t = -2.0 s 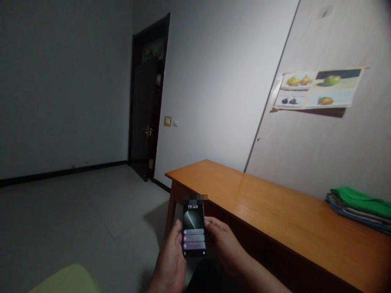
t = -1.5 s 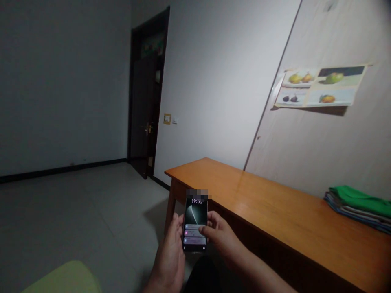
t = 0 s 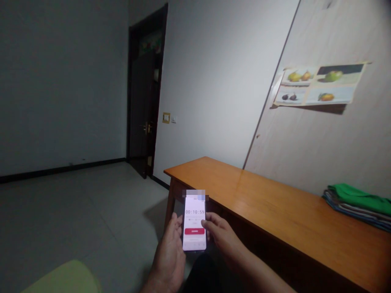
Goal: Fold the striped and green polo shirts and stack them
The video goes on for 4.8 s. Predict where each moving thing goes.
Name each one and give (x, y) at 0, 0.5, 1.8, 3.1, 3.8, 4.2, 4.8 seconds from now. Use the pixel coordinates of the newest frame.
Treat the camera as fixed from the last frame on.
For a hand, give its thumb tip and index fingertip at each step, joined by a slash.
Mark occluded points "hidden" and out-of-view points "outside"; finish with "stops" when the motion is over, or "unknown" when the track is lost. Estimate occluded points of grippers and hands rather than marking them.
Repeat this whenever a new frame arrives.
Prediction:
smartphone: (195, 221) (195, 222) (189, 223) (83, 281) outside stops
left hand: (179, 214)/(190, 213) (179, 215)/(190, 214) (196, 238)/(181, 220) (94, 287)/outside outside outside outside
right hand: (201, 220)/(198, 222) (201, 226)/(197, 220) (200, 222)/(192, 230) (213, 215)/(215, 204) (212, 220)/(213, 211) stops

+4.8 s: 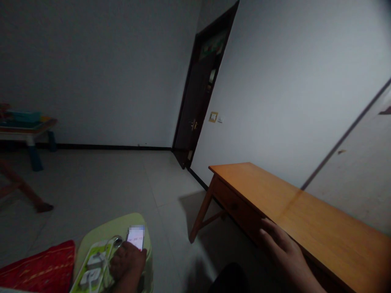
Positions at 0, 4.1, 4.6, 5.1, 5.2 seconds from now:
green polo shirt: hidden outside (282, 169) (279, 167) (278, 166)
striped polo shirt: hidden outside (300, 172) (284, 162) (284, 162)
light gray shirt: hidden outside (281, 182) (276, 180) (276, 180)
blue polo shirt: hidden outside (278, 184) stops
left hand: (141, 247)/(128, 248) (374, 220)/(373, 224) (254, 164)/(252, 165) (252, 162)/(250, 163) (252, 160)/(249, 162)
right hand: (263, 231)/(262, 222) outside (297, 199)/(295, 199) (281, 169)/(281, 165) (274, 167)/(275, 166)

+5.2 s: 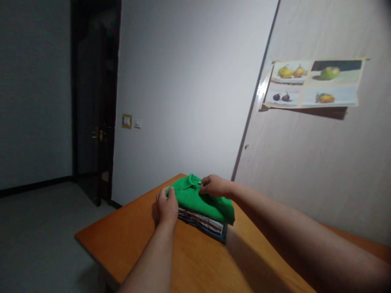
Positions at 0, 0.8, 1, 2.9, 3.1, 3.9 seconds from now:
green polo shirt: (199, 198) (219, 187) (224, 184) hidden (207, 193) (207, 193)
light gray shirt: (200, 225) (200, 225) (200, 225) (207, 175) (214, 178) (240, 190)

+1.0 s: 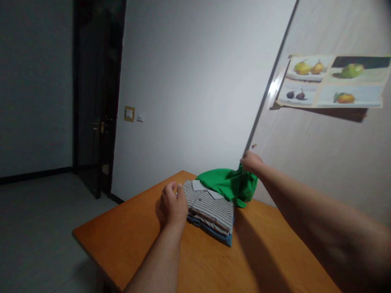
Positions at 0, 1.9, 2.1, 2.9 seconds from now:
green polo shirt: (230, 184) hidden (214, 193) (214, 193)
light gray shirt: (208, 225) (214, 173) (221, 177) (247, 191)
right hand: (241, 160)/(241, 157) (221, 157)/(221, 158) unknown

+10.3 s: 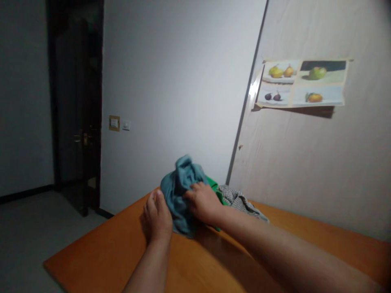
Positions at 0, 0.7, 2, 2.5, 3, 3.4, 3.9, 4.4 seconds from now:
striped polo shirt: (238, 202) (233, 207) (184, 187) stops
teal shirt: (183, 191) (169, 206) (160, 213) stops
left hand: (159, 194)/(156, 192) (190, 208)/(177, 196) (181, 202)/(170, 189) (184, 200)/(172, 188) (215, 226)/(214, 212) (206, 220)/(196, 219) (207, 219)/(204, 216) (206, 206)/(204, 204)
right hand: (192, 204)/(187, 199) (229, 210)/(232, 196) (281, 242)/(283, 252) (336, 275)/outside (334, 275)/(342, 289) (333, 275)/(342, 290) (330, 274)/(340, 290) (329, 272)/(337, 287)

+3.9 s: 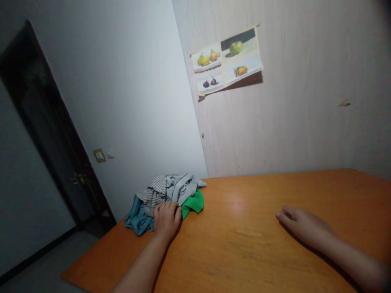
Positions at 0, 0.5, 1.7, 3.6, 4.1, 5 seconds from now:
striped polo shirt: (156, 190) (156, 190) (156, 184) hidden (273, 240) (283, 246)
left hand: (178, 209)/(179, 207) (179, 198)/(179, 197) (148, 171)/(146, 170) unknown
right hand: (279, 215)/(288, 223) (278, 213)/(286, 222) (279, 214)/(286, 223) (278, 214)/(288, 223) (290, 194)/(286, 206) (288, 195)/(286, 210)

